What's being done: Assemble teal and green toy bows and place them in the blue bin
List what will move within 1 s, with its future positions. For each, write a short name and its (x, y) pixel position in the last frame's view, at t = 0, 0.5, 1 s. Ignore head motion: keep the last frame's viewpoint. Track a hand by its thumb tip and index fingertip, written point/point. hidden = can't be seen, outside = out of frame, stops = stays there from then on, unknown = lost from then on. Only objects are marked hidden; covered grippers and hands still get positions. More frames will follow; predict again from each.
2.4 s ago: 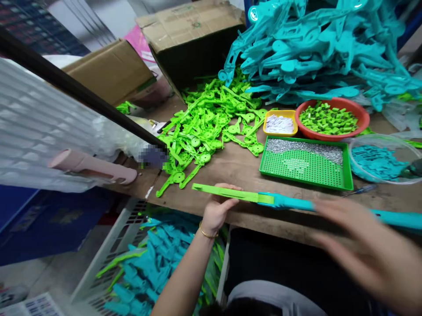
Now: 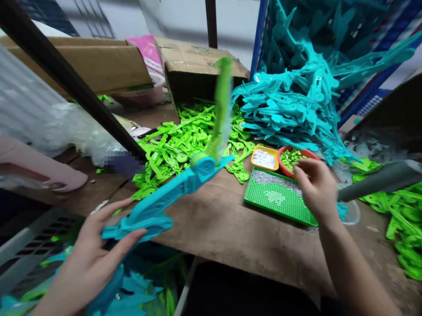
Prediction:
assembled teal and green toy bow: (193, 236) (111, 243) (127, 238)
right hand: (293, 173)/(294, 166) (256, 151)/(264, 160) (267, 152)/(272, 158)

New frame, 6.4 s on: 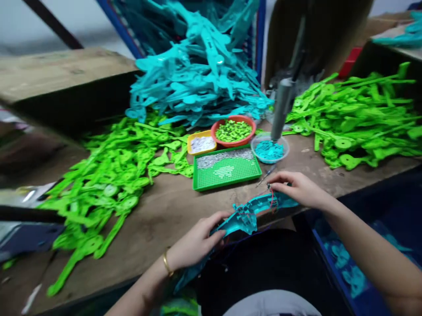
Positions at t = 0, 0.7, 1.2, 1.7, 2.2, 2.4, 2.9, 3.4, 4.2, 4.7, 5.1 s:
teal bow half-shell with wires: (245, 216) (237, 209) (241, 213) (239, 215) (239, 216) (239, 212) (240, 209) (241, 201) (247, 193) (260, 191) (260, 190)
left hand: (227, 232)/(236, 218) (221, 197)/(219, 201) (163, 246)/(163, 251) (175, 269)/(201, 260) (181, 286)/(198, 267) (173, 280)/(186, 259) (179, 275)/(182, 245) (181, 257)/(185, 231) (174, 243)/(205, 225) (245, 235)/(232, 220) (214, 229)/(219, 225)
right hand: (271, 184)/(267, 183) (257, 184)/(256, 181) (263, 183)/(264, 178) (259, 186)/(259, 179) (259, 185)/(259, 181) (259, 183)/(257, 178) (214, 207)/(218, 208) (214, 252)/(208, 243) (261, 198)/(263, 177) (272, 184)/(266, 182) (276, 186)/(269, 184)

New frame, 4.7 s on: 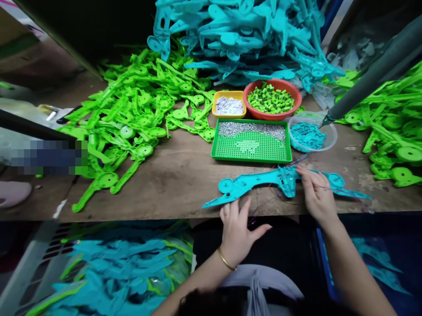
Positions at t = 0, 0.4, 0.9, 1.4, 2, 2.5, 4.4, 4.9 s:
teal bow half-shell with wires: (287, 180) (287, 179) (292, 182) (303, 189) (289, 188) (271, 219) (244, 185) (250, 186)
left hand: (258, 218)/(247, 200) (233, 206)/(238, 203) (233, 201)/(223, 200) (235, 213)/(235, 205) (235, 222)/(232, 215) (205, 200)/(210, 194) (236, 174)/(243, 168) (222, 193)/(221, 181)
right hand: (306, 177)/(296, 172) (311, 181)/(300, 175) (273, 245)/(265, 241) (225, 228)/(212, 221) (208, 184)/(209, 184) (364, 150)/(360, 144) (265, 194)/(253, 185) unknown

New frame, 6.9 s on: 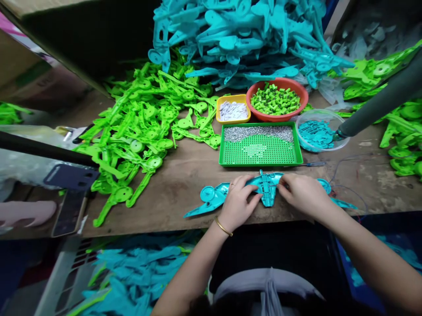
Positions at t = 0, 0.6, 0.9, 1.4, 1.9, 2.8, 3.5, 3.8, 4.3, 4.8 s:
teal bow half-shell with wires: (266, 187) (266, 186) (264, 185) (263, 186) (264, 190) (271, 193) (275, 197) (286, 196) (288, 201) (290, 194)
left hand: (261, 195)/(260, 191) (262, 190)/(261, 191) (240, 183)/(242, 186) (239, 185)/(240, 190) (236, 184)/(238, 187) (169, 178)/(171, 182) (191, 201)/(193, 201) (197, 198)/(200, 201) (177, 217)/(186, 214) (216, 150)/(223, 139)
right hand: (281, 184)/(284, 188) (273, 184)/(276, 188) (278, 190)/(272, 189) (273, 191)/(268, 188) (279, 198)/(272, 198) (314, 209)/(323, 188) (329, 201)/(332, 203) (340, 166)/(335, 156) (196, 212)/(192, 212) (261, 190)/(259, 187)

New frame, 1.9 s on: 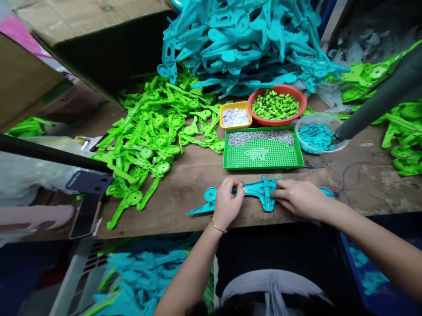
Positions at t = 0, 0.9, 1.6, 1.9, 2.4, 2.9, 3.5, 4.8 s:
teal bow half-shell with wires: (266, 191) (274, 195) (278, 198) (287, 196) (289, 201) (291, 195) (296, 190) (286, 187)
green plastic bow limb: hidden (206, 143) (206, 143) (206, 143) (206, 143) (202, 143) (217, 185) (210, 190)
left hand: (240, 186)/(242, 189) (177, 182)/(180, 185) (198, 204)/(199, 203) (203, 201)/(206, 203) (186, 217)/(194, 214) (221, 154)/(226, 144) (240, 206)/(248, 185) (205, 200)/(206, 198)
right hand: (282, 200)/(276, 200) (317, 210)/(325, 189) (332, 202)/(335, 204) (340, 167)/(335, 157) (202, 213)/(199, 213) (264, 192)/(261, 189) (265, 188)/(264, 186) (212, 190)/(218, 199)

